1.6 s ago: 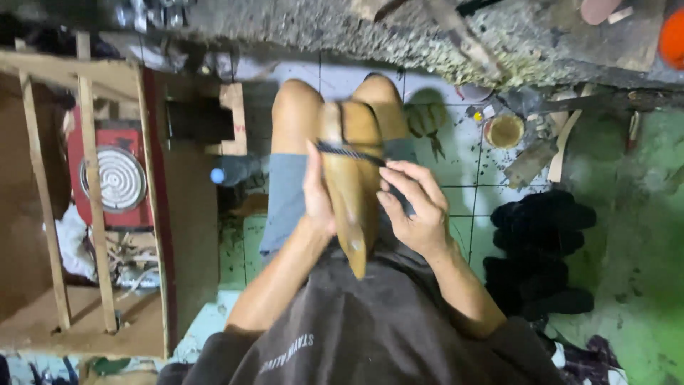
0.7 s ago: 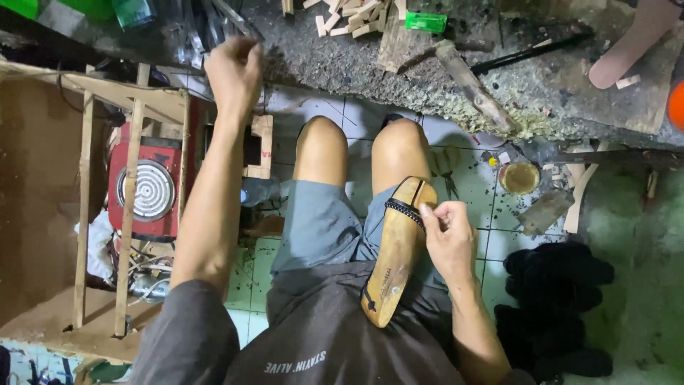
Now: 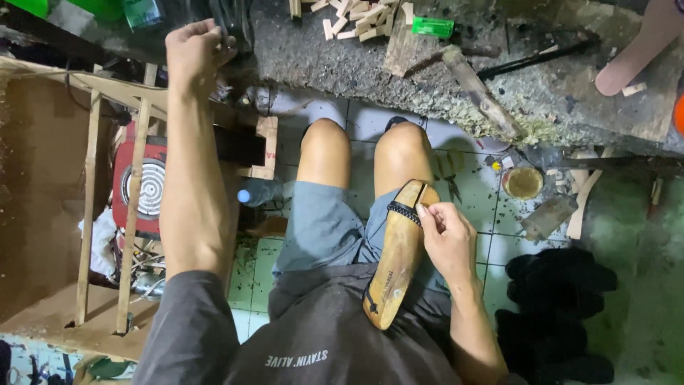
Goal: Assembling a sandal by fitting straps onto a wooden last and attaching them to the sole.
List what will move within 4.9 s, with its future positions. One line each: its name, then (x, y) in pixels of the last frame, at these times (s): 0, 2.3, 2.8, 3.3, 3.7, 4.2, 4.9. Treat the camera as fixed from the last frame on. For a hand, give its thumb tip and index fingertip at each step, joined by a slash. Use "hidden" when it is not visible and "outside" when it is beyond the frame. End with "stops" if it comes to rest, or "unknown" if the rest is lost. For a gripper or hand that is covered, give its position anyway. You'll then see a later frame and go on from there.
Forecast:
thin black strap: (537, 59) (511, 62) (474, 109) (434, 160) (452, 156) (548, 261) (559, 133)
thin black strap: (537, 56) (512, 60) (472, 106) (429, 155) (429, 158) (406, 94) (511, 74)
left hand: (218, 36)/(218, 41) (380, 234)/(386, 219) (411, 153)/(415, 133) (415, 140)/(418, 141) (425, 147)/(433, 148) (396, 78)/(406, 80) (451, 27)/(459, 34)
right hand: (421, 211)/(429, 219) (537, 60)/(528, 36) (535, 80)/(518, 90) (425, 150)/(425, 142) (447, 169)/(447, 163) (543, 224)/(533, 232) (557, 117)/(548, 113)

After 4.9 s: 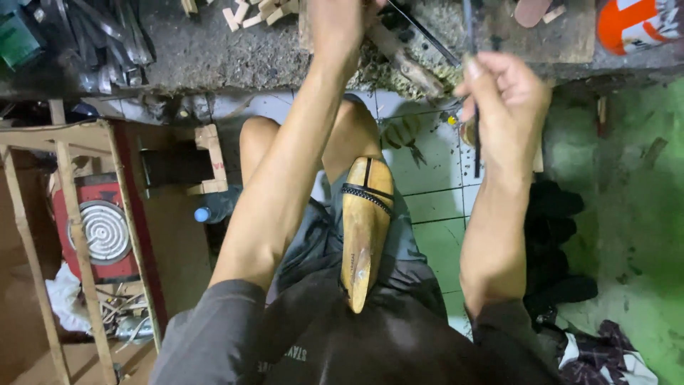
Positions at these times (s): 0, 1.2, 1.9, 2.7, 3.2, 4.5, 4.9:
wooden shoe last with sandal: (366, 231) (366, 231) (373, 245) (368, 244) (368, 245) (349, 229) (330, 172)
thin black strap: (472, 80) (394, 216) (372, 241) (369, 250) (368, 251) (347, 229) (309, 175)
thin black strap: (419, 28) hidden hidden hidden hidden (409, 66) (409, 66)
left hand: outside (381, 222)/(389, 222) (345, 266)/(352, 272) (341, 269)/(350, 271) (345, 272)/(353, 271) (295, 241)/(304, 225) (305, 209)/(296, 178)
right hand: (473, 63)/(464, 61) (420, 219)/(405, 210) (396, 267)/(397, 273) (389, 267)/(391, 270) (387, 270)/(377, 266) (374, 256)/(369, 250) (317, 203)/(316, 201)

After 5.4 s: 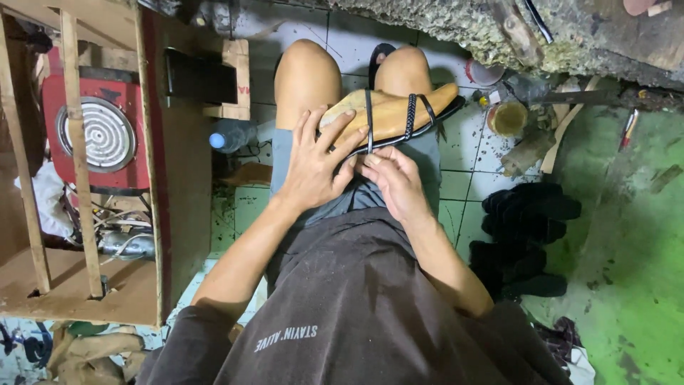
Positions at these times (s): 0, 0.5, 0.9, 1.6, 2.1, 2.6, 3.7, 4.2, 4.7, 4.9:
wooden shoe last with sandal: (387, 118) (387, 109) (388, 103) (375, 111) (396, 118) (391, 119) (369, 112) (363, 112) (368, 109) (370, 123)
thin black strap: (369, 121) (367, 112) (365, 102) (382, 121) (394, 134) (384, 159) hidden hidden hidden hidden
wooden-handled hammer: (515, 30) (515, 30) (515, 30) (515, 30) hidden hidden hidden (444, 177) (415, 129) (492, 34)
left hand: (356, 157)/(366, 129) (354, 151)/(366, 122) (371, 134)/(362, 107) (381, 141)/(391, 94) (388, 143)/(401, 113) (386, 145)/(395, 108) (394, 90)/(375, 88) (379, 84)/(344, 106) (382, 81)/(351, 103) (393, 161)/(387, 83)
right hand: (372, 157)/(370, 154) (368, 146)/(367, 148) (371, 142)/(377, 137) (381, 145)/(386, 147) (404, 151)/(391, 152) (395, 155)/(390, 157) unknown

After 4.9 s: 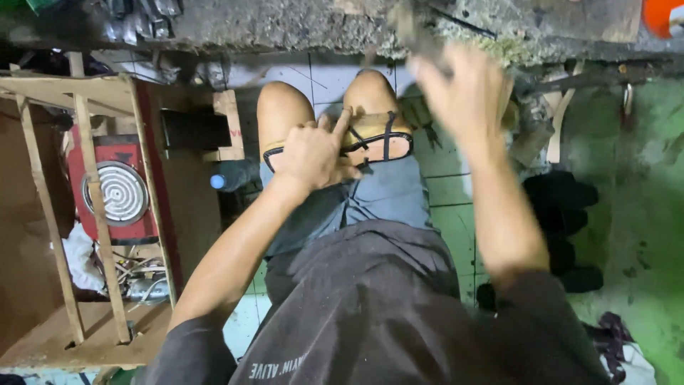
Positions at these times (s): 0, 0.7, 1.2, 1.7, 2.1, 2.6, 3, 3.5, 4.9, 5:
wooden shoe last with sandal: (342, 141) (308, 162) (361, 188) (377, 216) (388, 213) (388, 213) (388, 213) (388, 213) (348, 218) (333, 223)
thin black strap: hidden (305, 163) (363, 184) (380, 218) (387, 214) (387, 214) (387, 214) (387, 214) (350, 242) (336, 247)
thin black strap: (462, 21) (462, 21) (462, 21) (462, 21) (462, 21) outside (374, 133) (397, 163) (354, 199) (337, 205)
wooden-handled hammer: (425, 45) (471, 20) (471, 20) (471, 20) outside outside stops
left hand: (369, 173)/(352, 104) (235, 149)/(263, 114) (347, 176)/(373, 178) (381, 222)/(385, 197) (348, 264)/(345, 261) (325, 246)/(340, 240) (360, 122)/(362, 105) (389, 149)/(388, 143) (315, 194)/(314, 197) (299, 205)/(301, 206)
right hand: (415, 59)/(435, 72) (349, 230)/(341, 194) (379, 183)/(381, 183) (399, 160)/(402, 162) outside outside (413, 156)/(405, 159) (418, 185)/(410, 194) (394, 201)/(393, 199) (377, 206)/(376, 204)

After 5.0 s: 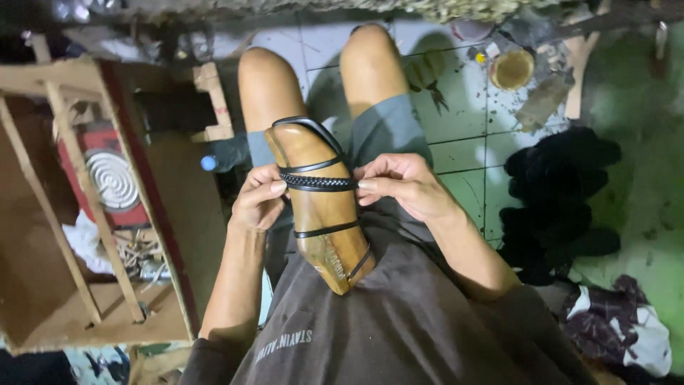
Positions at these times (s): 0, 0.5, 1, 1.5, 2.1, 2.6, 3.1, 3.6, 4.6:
wooden shoe last with sandal: (321, 205) (297, 232) (296, 231) (293, 245) (298, 250) (302, 221) (290, 121) (318, 137) (312, 117)
thin black strap: (326, 230) (306, 253) (305, 256) (294, 269) (311, 287) (332, 276) (336, 202) (340, 132) (316, 112)
thin black strap: (321, 188) (288, 219) (291, 221) (279, 244) (301, 269) (291, 244) (263, 139) (307, 167) (297, 123)
left hand: (285, 188)/(287, 189) (270, 211)/(273, 185) (261, 207)/(270, 184) (275, 213)/(288, 194) (258, 226)/(267, 205) (281, 247)/(240, 211) (297, 151)/(277, 146) (303, 164)/(285, 152) (292, 171)/(212, 134)
right hand: (364, 186)/(364, 184) (323, 206)/(325, 207) (325, 205)/(327, 205) (307, 226)/(307, 228) (328, 246)/(316, 233) (317, 226)/(322, 206) (304, 117)/(321, 111) (329, 210)/(337, 230) (325, 136)/(332, 148)

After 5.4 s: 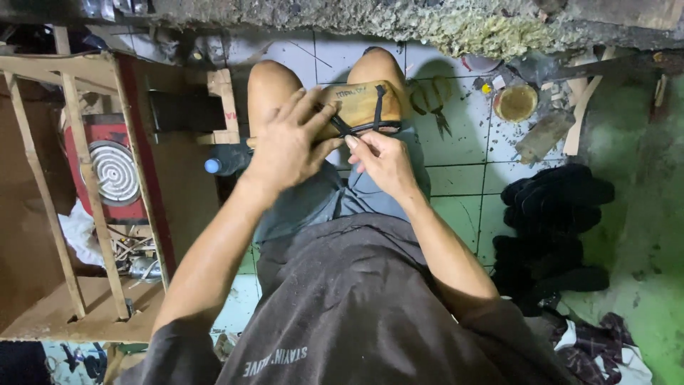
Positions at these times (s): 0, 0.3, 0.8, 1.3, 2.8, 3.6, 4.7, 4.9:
wooden shoe last with sandal: (340, 112) (335, 115) (335, 108) (321, 118) (321, 124) (293, 178) (258, 143) (273, 120)
thin black strap: hidden hidden hidden hidden hidden (286, 171) (245, 132) hidden
thin black strap: (342, 127) (346, 134) (341, 121) hidden hidden (281, 172) (239, 129) hidden
wooden-handled hammer: hidden hidden hidden hidden (384, 122) (491, 7) stops
left hand: (339, 141)/(337, 106) (339, 141)/(345, 116) (347, 128)/(338, 99) (326, 103)/(326, 88) (318, 91)/(306, 105) (184, 151)/(220, 117) (189, 132)/(271, 105) (291, 127)/(269, 94)
right hand: (351, 139)/(351, 151) (355, 147)/(355, 154) (352, 137)/(350, 144) outside (389, 139)/(397, 144) (363, 229)/(359, 187) (348, 233)/(355, 238) (373, 202)/(372, 210)

